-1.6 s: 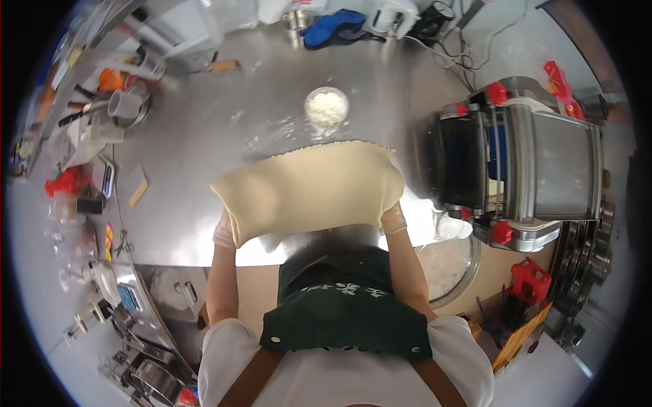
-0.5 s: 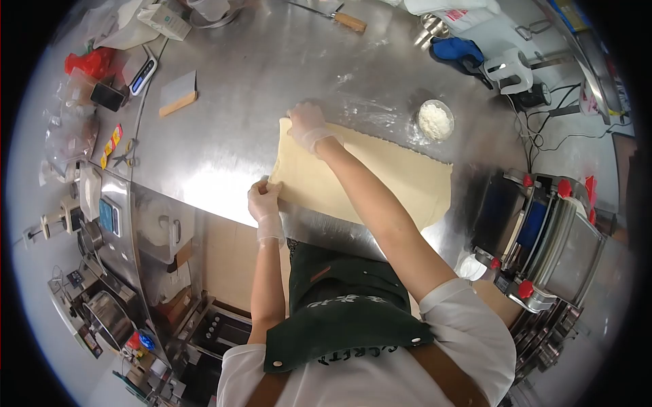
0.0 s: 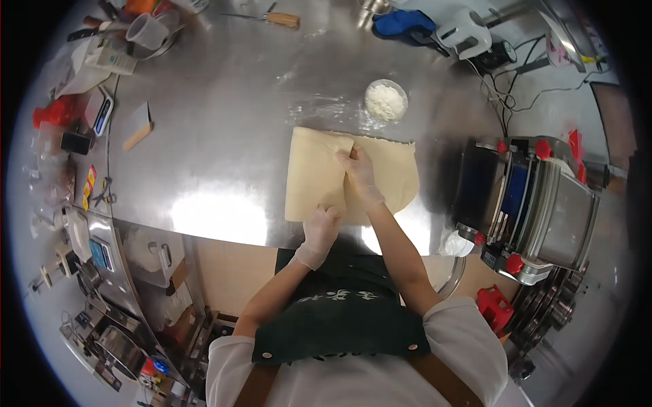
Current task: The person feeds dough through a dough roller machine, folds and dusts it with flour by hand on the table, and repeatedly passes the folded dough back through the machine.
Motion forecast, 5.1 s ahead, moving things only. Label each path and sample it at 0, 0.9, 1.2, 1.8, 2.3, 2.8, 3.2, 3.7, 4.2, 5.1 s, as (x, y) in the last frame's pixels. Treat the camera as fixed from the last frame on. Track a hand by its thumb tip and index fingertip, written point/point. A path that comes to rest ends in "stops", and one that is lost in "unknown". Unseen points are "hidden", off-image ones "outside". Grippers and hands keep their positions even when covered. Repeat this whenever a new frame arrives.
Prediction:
pale dough sheet: (348, 178) (356, 176) (356, 178) (355, 181) (330, 177) (331, 174) (331, 172) (327, 174) (329, 175) (337, 188)
left hand: (340, 214)/(339, 210) (328, 166)/(317, 136) (331, 194)/(318, 164) (355, 195)/(343, 170) (313, 157)/(307, 145) (345, 161)/(340, 132) (344, 158)/(337, 128) (359, 185)/(353, 149) (294, 161)/(281, 149) (325, 189)/(324, 164)
right hand: (337, 153)/(341, 142) (326, 189)/(338, 162) (334, 164)/(345, 138) (406, 187)/(410, 184) (334, 200)/(343, 175) (377, 145)/(378, 135) (380, 105)/(375, 101) (373, 115)/(370, 105) (312, 154)/(309, 133) (356, 197)/(361, 168)

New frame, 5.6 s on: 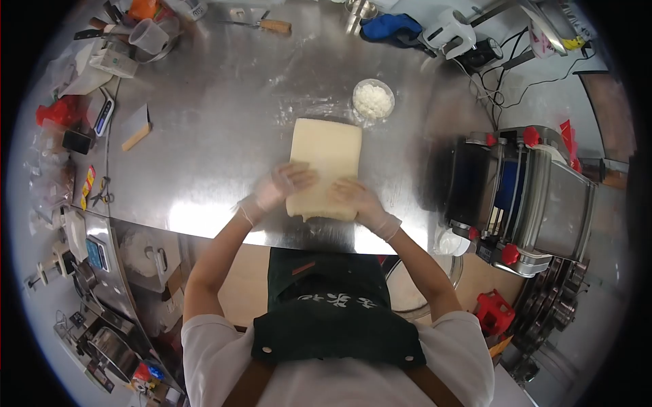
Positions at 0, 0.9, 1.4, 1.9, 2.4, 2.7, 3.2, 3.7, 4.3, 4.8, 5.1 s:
pale dough sheet: (325, 170) (325, 167) (326, 169) (327, 170) (326, 171) (326, 178) (491, 209) (581, 223) (566, 217) (560, 214) (558, 210)
left hand: (296, 190)/(314, 177) (343, 168)/(332, 137) (344, 151)/(328, 121) (299, 173)/(288, 151) (302, 170)/(291, 155) (307, 177)/(304, 159) (462, 204)/(465, 183) (596, 218)/(594, 205) (576, 213)/(576, 199) (570, 225)/(584, 208) (569, 164)/(568, 141)
right hand: (344, 204)/(331, 188) (363, 102)/(361, 97) (361, 145)/(361, 124) (307, 157)/(300, 135) (343, 148)/(344, 147) (341, 178)/(340, 154) (498, 245)/(508, 216) (595, 247)/(594, 235) (577, 239)/(581, 232) (569, 234)/(584, 232) (568, 232)/(582, 231)

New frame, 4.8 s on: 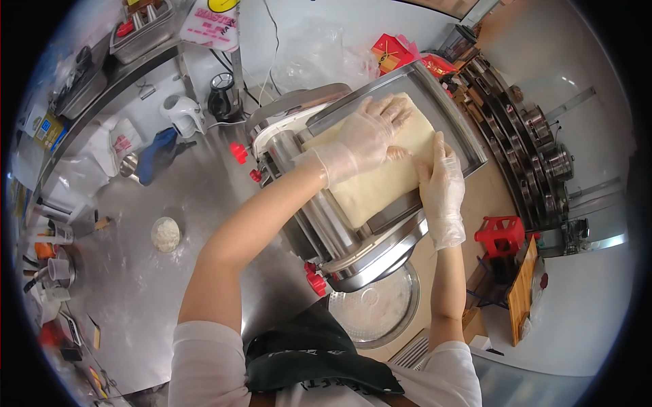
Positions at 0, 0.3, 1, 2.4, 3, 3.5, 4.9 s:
pale dough sheet: (375, 161) (369, 159) (356, 167) (344, 175) (348, 178) (322, 193) (305, 205)
left hand: (405, 154)/(407, 111) (245, 144)/(225, 125) (303, 199)/(318, 188) (296, 207)/(299, 200) (280, 215)/(286, 207) (261, 220)/(270, 214) (265, 242)/(266, 230)
right hand: (420, 161)/(440, 133) (414, 162)/(435, 136) (405, 165)/(420, 137) (392, 193)/(389, 170) (275, 296)/(275, 285) (290, 244)/(291, 234) (293, 285)/(288, 287)

